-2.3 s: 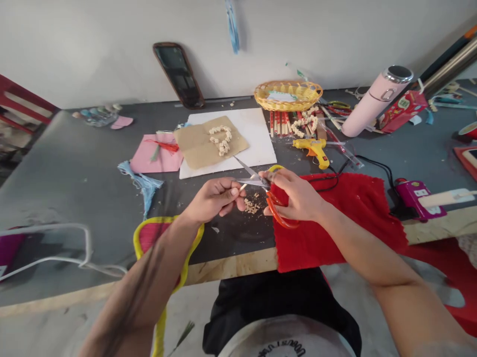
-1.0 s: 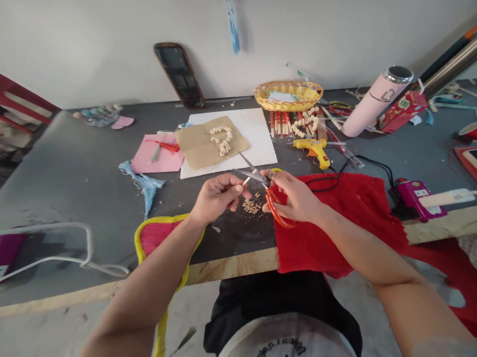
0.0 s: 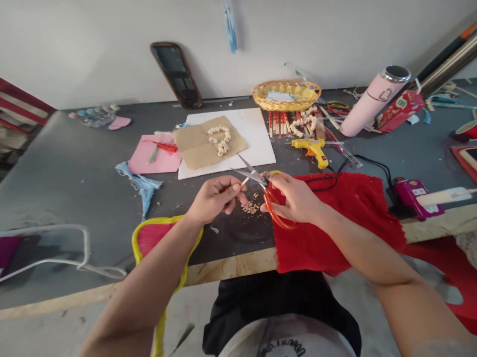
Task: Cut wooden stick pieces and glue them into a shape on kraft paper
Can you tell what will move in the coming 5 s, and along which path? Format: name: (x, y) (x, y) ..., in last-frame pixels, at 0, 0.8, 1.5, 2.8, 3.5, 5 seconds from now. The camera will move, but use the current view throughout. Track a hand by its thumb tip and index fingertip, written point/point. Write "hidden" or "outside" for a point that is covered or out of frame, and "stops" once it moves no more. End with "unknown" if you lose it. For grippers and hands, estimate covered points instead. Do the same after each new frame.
red and yellow handled scissors: (265, 184) (264, 185) (265, 187) (263, 189) (263, 191) (277, 165)
thin wooden stick: (241, 184) (241, 186) (241, 188) (240, 190) (240, 187) (198, 195)
left hand: (246, 186)/(244, 191) (243, 188)/(241, 194) (244, 188)/(243, 194) (243, 193)/(240, 198) (244, 190)/(242, 196) (253, 171)/(256, 173)
right hand: (260, 209)/(261, 180) (261, 212)/(259, 183) (261, 214)/(257, 183) (261, 215)/(255, 179) (260, 215)/(256, 185) (276, 178)/(276, 156)

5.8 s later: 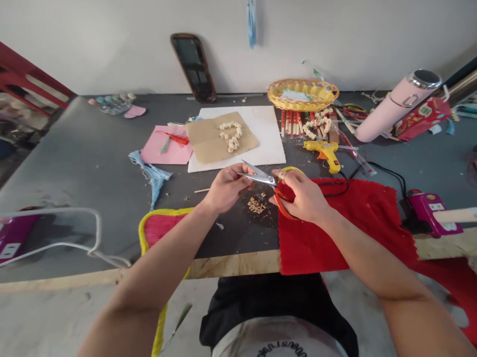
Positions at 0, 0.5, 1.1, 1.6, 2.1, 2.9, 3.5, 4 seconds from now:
red and yellow handled scissors: (274, 182) (274, 182) (279, 180) (283, 170) (284, 170) (284, 171) (281, 176) (274, 182)
left hand: (258, 178)/(252, 178) (258, 181)/(253, 180) (257, 177)/(254, 180) (253, 187)/(265, 190) (253, 190)/(265, 195) (259, 177)/(255, 180) (253, 175)/(250, 169) (253, 177)/(245, 160)
right hand: (271, 200)/(272, 174) (270, 200)/(272, 173) (273, 194)/(276, 171) (276, 187)/(282, 165) (277, 186)/(282, 165) (277, 188)/(282, 165) (276, 191)/(279, 168) (274, 196)/(273, 173)

